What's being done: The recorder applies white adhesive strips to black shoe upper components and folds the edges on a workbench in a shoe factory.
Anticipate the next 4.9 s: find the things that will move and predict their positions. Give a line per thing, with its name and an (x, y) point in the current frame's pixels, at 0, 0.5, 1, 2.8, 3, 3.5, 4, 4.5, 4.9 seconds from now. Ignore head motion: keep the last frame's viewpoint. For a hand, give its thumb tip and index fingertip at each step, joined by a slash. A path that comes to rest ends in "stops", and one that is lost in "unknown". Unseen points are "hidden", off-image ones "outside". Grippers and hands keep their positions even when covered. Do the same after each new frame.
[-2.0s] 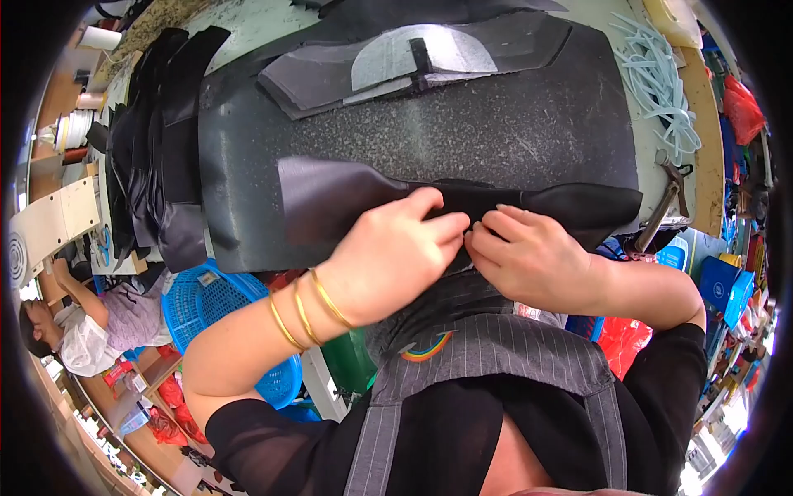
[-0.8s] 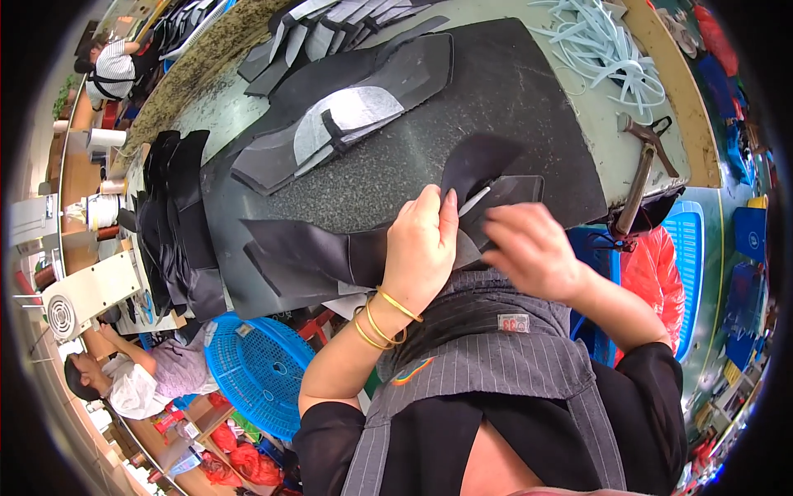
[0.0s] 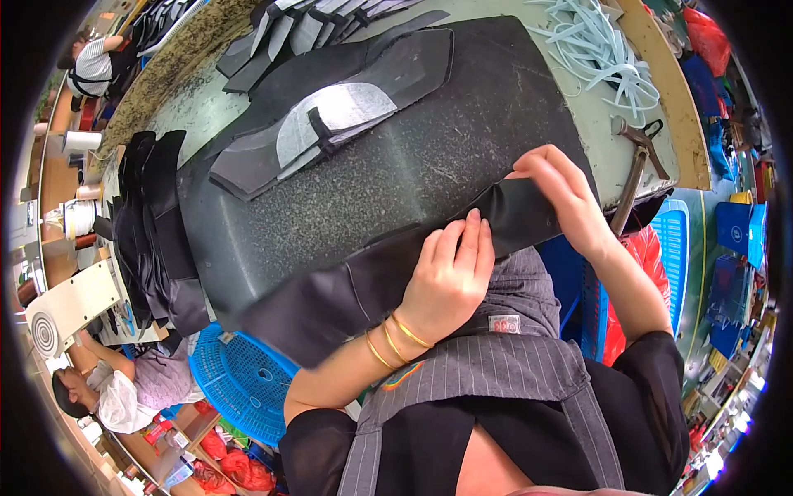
black and grey shoe upper: (428, 254) (409, 257) (397, 245) (368, 263) (377, 269) (415, 260) (413, 253) (153, 241) (165, 239)
black and grey shoe upper: (328, 112) (328, 112) (328, 112) (328, 112) (328, 112) (328, 112) (328, 112) (328, 112) (349, 109)
left hand: (471, 257)/(479, 227) (496, 252)/(507, 206) (452, 278)/(448, 260) (292, 266)/(299, 248) (292, 277)/(297, 254) (402, 323)/(398, 274) (429, 282)/(428, 268) (176, 253)/(171, 251) (332, 159)/(332, 117)
right hand: (520, 172)/(518, 169) (514, 176)/(516, 154) (457, 301)/(441, 231) (360, 304)/(315, 252) (351, 301)/(318, 248) (437, 291)/(422, 278) (498, 271)/(490, 206) (535, 139)/(542, 122) (599, 32)/(604, 28)

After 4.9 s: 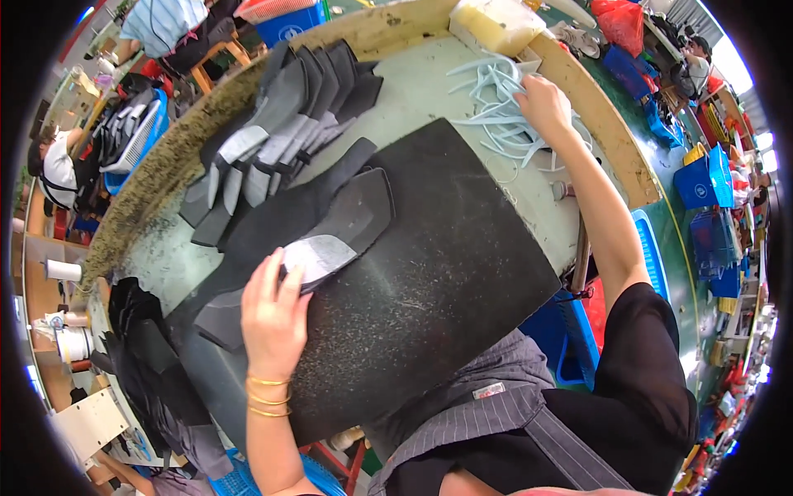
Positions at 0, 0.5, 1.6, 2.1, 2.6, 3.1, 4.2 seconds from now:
black and grey shoe upper: (310, 254) (298, 247) (377, 356) (377, 356) (397, 354) (398, 357) (390, 362)
white adhesive strip: hidden (550, 43) (614, 112) (573, 357) (397, 396) (394, 399) (395, 360)
tangled bunch of white adhesive strips: (511, 109) (496, 111) (518, 126) (499, 124) stops
left hand: (307, 301)/(297, 265) (308, 280)/(289, 250) (458, 96)/(456, 96) (493, 406)/(489, 370) (377, 419)/(362, 401) (389, 421)/(351, 405) (458, 393)/(418, 355)
right hand: (521, 90)/(526, 83) (530, 58)/(524, 55) (575, 104)/(574, 96) (498, 396)/(488, 388) (364, 400)/(361, 399) (369, 392)/(363, 391) (440, 326)/(439, 319)

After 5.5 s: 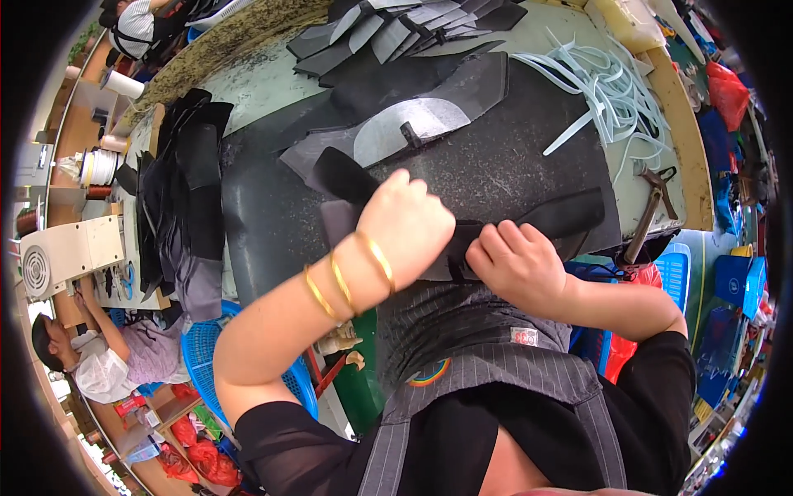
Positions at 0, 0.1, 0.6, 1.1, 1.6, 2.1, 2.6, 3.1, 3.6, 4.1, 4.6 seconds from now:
black and grey shoe upper: (458, 242) (459, 246) (458, 255) (462, 245) (460, 261) (456, 258) (454, 253) (477, 257) (475, 258) (465, 242) (468, 245)
left hand: (424, 231)/(422, 226) (423, 254)/(422, 243) (428, 279)/(434, 249) (448, 291)/(454, 269) (504, 274)/(511, 238) (522, 234)/(513, 220) (521, 213)/(516, 203) (523, 263)/(532, 226) (520, 269)/(531, 238) (426, 306)/(435, 273) (416, 282)/(400, 267)
right hand: (488, 263)/(487, 249) (499, 249)/(490, 215) (497, 275)/(479, 248) (496, 292)/(482, 276) (577, 199)/(572, 168) (541, 205)/(541, 187) (526, 251)/(525, 217) (547, 191)/(554, 179) (536, 261)/(527, 222) (447, 317)/(439, 254) (427, 256)/(426, 246)

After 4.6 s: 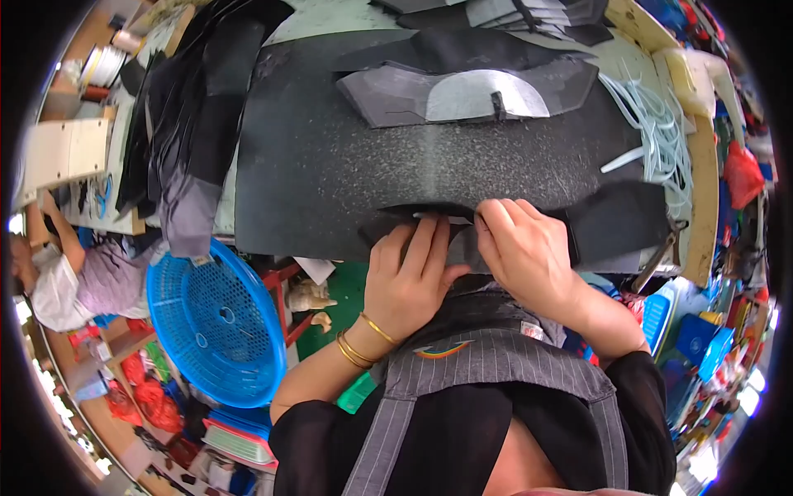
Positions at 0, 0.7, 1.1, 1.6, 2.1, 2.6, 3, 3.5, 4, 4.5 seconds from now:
black and grey shoe upper: (514, 236) (489, 248) (480, 253) (487, 258) (495, 249) (497, 249) (504, 248) (495, 245) (491, 246) (456, 232)
left hand: (454, 260)/(442, 240) (393, 200)/(406, 187) (385, 210)/(411, 189) (384, 213)/(405, 188) (372, 208)/(396, 190) (437, 284)/(461, 241) (424, 277)/(457, 250) (454, 270)/(462, 226) (482, 283)/(485, 275) (470, 261)/(479, 254)
right hand: (475, 236)/(481, 225) (449, 260)/(451, 237) (443, 255)/(436, 224) (429, 269)/(421, 204) (415, 270)/(413, 200) (472, 279)/(467, 250) (502, 281)/(496, 271) (498, 280)/(495, 275) (508, 291)/(507, 280) (614, 226)/(614, 203)

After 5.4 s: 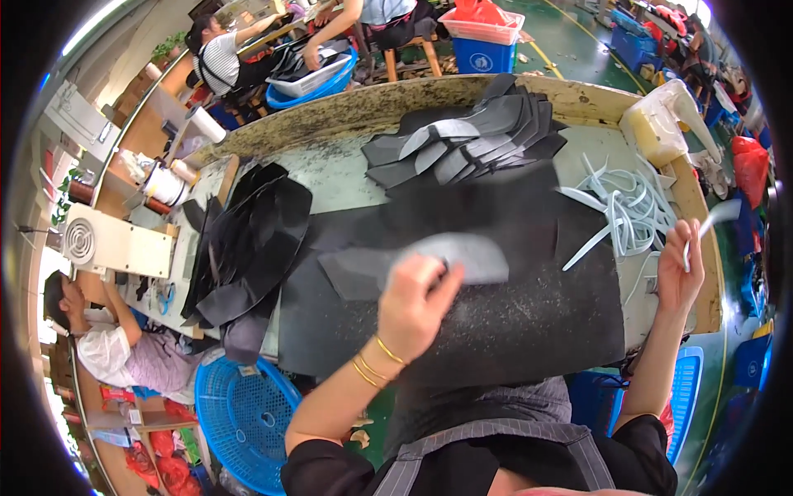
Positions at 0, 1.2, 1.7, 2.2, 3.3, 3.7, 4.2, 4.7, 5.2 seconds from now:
black and grey shoe upper: (449, 254) (467, 348) (452, 345) (462, 345) (475, 339) (469, 352) (468, 360) (476, 352) (475, 362)
white adhesive strip: (709, 221) (460, 377) (461, 349) (471, 346) hidden hidden hidden hidden hidden
left hand: (440, 284)/(455, 269) (421, 401)/(419, 376) (467, 389)/(459, 357) (495, 403)/(489, 350) (463, 343)/(477, 302) (440, 359)/(447, 345) (442, 376)/(453, 356) (467, 393)/(467, 371) (509, 375)/(520, 349)
right hand: (697, 233)/(692, 222) (440, 368)/(443, 362) (480, 344)/(480, 337) (518, 335)/(520, 327) (497, 334)/(496, 304) (502, 366)/(490, 336) (497, 384)/(482, 359) (495, 396)/(487, 378) (568, 332)/(557, 309)

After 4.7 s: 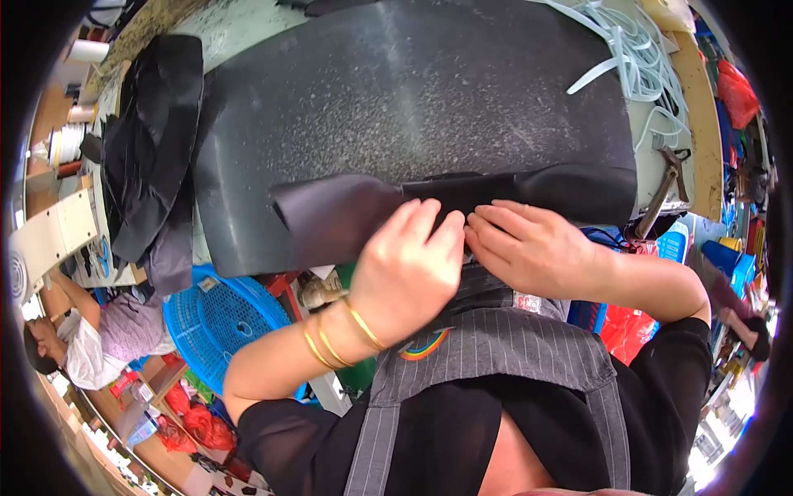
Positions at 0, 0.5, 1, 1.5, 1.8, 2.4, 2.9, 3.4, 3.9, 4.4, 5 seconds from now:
black and grey shoe upper: (461, 201) (460, 215) (450, 216) (443, 220) (457, 217) (468, 216) (468, 216) (469, 213) (461, 198) (459, 199) (465, 206)
left hand: (457, 260)/(453, 229) (506, 230)/(518, 195) (530, 193)/(507, 181) (522, 167)/(517, 153) (528, 203)/(535, 170) (525, 219)/(534, 166) (520, 220)/(539, 164) (482, 257)/(499, 224) (331, 251)/(350, 199) (389, 226)/(372, 200) (333, 199)/(340, 178)
right hand: (494, 260)/(481, 236) (575, 177)/(564, 144) (533, 145)/(542, 136) (522, 219)/(526, 169) (537, 209)/(533, 175) (545, 128)/(562, 112) (544, 130)/(563, 111) (535, 244)/(527, 176) (422, 270)/(415, 208) (415, 216)/(419, 205) (396, 230)/(386, 190)

